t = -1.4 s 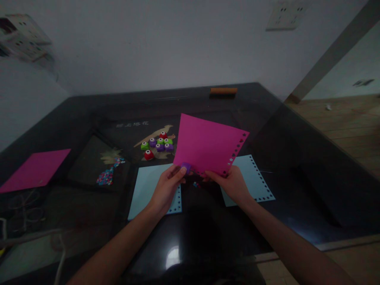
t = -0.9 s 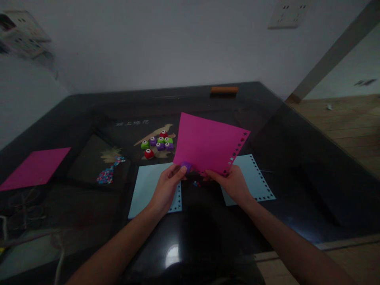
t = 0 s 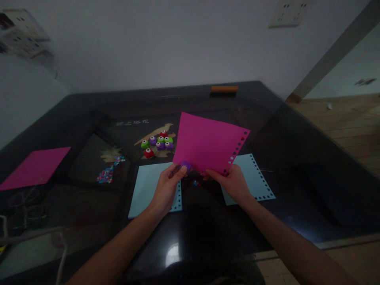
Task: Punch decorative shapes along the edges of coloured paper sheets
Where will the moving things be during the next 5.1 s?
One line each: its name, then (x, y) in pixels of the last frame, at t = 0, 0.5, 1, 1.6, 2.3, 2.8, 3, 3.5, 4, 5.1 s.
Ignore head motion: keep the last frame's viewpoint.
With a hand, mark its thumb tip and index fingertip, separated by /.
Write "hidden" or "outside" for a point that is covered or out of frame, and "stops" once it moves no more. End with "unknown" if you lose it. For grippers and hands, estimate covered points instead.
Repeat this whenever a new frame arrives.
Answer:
pink punched paper sheet: (210, 145) (210, 144) (210, 144) (214, 146) (214, 147) (230, 164) (231, 171) (233, 177) (241, 226) (228, 178)
purple craft punch: (186, 167) (185, 166) (185, 166) (189, 168) (189, 170) (200, 181) (201, 185) (199, 192) (200, 194) (195, 196)
left hand: (187, 167)/(190, 165) (187, 166)/(190, 164) (188, 167)/(190, 165) (190, 168)/(192, 166) (191, 169)/(192, 164) (204, 182)/(204, 175) (207, 185)/(206, 179) (203, 196)/(203, 183) (201, 208)/(205, 180) (200, 198)/(200, 193)
right hand: (206, 170)/(205, 173) (206, 170)/(204, 172) (205, 171)/(205, 169) (212, 164)/(211, 162) (212, 165)/(211, 162) (225, 182)/(226, 172) (226, 188)/(232, 172) (226, 195)/(228, 183) (244, 217)/(232, 206) (226, 193)/(225, 191)

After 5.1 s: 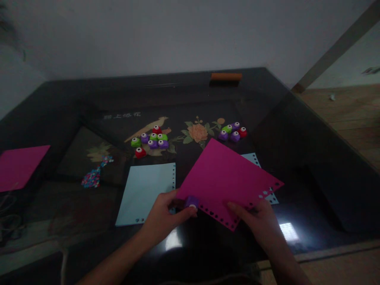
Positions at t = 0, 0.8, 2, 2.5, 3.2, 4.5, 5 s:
pink punched paper sheet: (229, 184) (224, 179) (238, 195) (242, 195) (234, 181) (264, 175) (252, 180)
purple craft punch: (192, 204) (192, 198) (196, 202) (198, 203) (196, 204) (192, 164) (215, 126)
left hand: (198, 208)/(197, 200) (196, 201)/(199, 195) (196, 208)/(197, 199) (197, 210)/(197, 201) (195, 209)/(197, 190) (197, 169)/(198, 158) (218, 127)/(217, 124)
right hand: (227, 202)/(225, 197) (223, 203)/(220, 201) (226, 202)/(227, 192) (227, 200)/(227, 192) (232, 198)/(233, 187) (271, 184)/(268, 176) (272, 183)/(263, 177)

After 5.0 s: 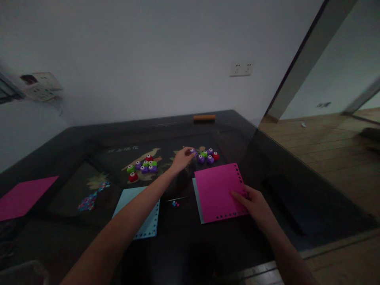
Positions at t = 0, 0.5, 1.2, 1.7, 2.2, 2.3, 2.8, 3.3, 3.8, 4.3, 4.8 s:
right hand: (232, 191)/(229, 189) (233, 191)/(229, 188) (232, 192)/(231, 187) (231, 185)/(236, 176) (224, 192)/(231, 179) (224, 192)/(230, 179) (224, 192)/(231, 178) (228, 190)/(231, 181) (233, 189)/(234, 185) stops

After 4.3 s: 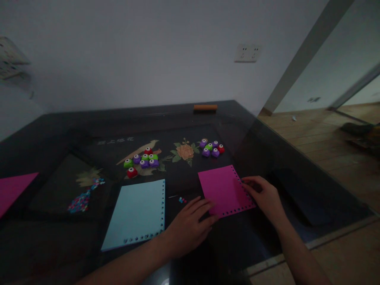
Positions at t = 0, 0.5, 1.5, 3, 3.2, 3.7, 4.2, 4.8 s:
left hand: (209, 226)/(220, 217) (212, 238)/(221, 223) (211, 236)/(221, 218) (207, 221)/(214, 204) (207, 222)/(214, 205) (209, 223)/(215, 205) (213, 235)/(220, 219) (213, 236)/(220, 218)
right hand: (244, 185)/(242, 181) (243, 185)/(240, 182) (244, 185)/(241, 180) (239, 177)/(240, 172) stops

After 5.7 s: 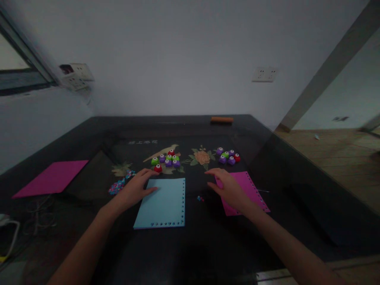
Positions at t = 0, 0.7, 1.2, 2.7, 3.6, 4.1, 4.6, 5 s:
light blue punched paper sheet: (163, 202) (163, 202) (163, 202) (161, 196) (168, 170) (172, 175) (171, 172) (164, 166)
left hand: (158, 186)/(160, 176) (158, 196)/(158, 177) (158, 195)/(159, 175) (152, 181)/(152, 178) (158, 179)/(160, 181) (174, 200)/(171, 206) (175, 196)/(169, 210) (171, 190)/(164, 206)
right hand: (210, 182)/(206, 174) (177, 192)/(178, 175) (178, 191)/(177, 175) (180, 187)/(182, 182) (185, 169)/(190, 171) (189, 164)/(191, 167) (190, 159)/(191, 165) (195, 151)/(193, 164)

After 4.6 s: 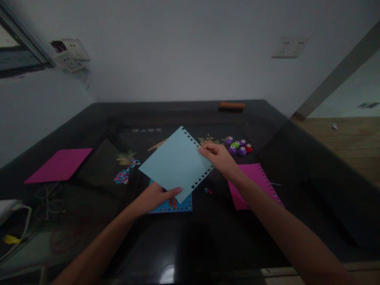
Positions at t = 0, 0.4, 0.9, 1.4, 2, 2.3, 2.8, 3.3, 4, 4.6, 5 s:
light blue punched paper sheet: (178, 164) (172, 157) (145, 144) (134, 141) (144, 145) (166, 151) (191, 155) (184, 154) (190, 158) (192, 166) (192, 164)
purple craft punch: (182, 154) (182, 154) (182, 154) (182, 154) (187, 153) (202, 166) (214, 186) (210, 187) stops
left hand: (182, 189)/(175, 203) (178, 183)/(171, 198) (160, 165)/(158, 175) (153, 160)/(152, 162) (161, 167)/(161, 174) (176, 175)/(174, 185) (196, 178)/(196, 190) (195, 181)/(195, 195) (198, 186)/(198, 196) (199, 190)/(199, 199) (199, 189)/(199, 198)
right hand: (199, 149)/(200, 157) (204, 141)/(201, 155) (191, 158)/(189, 157) (183, 158)/(184, 151) (184, 157)/(185, 152) (198, 172)/(198, 165) (211, 190)/(209, 179) (208, 191)/(206, 181) (210, 191)/(209, 181) (207, 193)/(207, 185) (207, 192)/(206, 185)

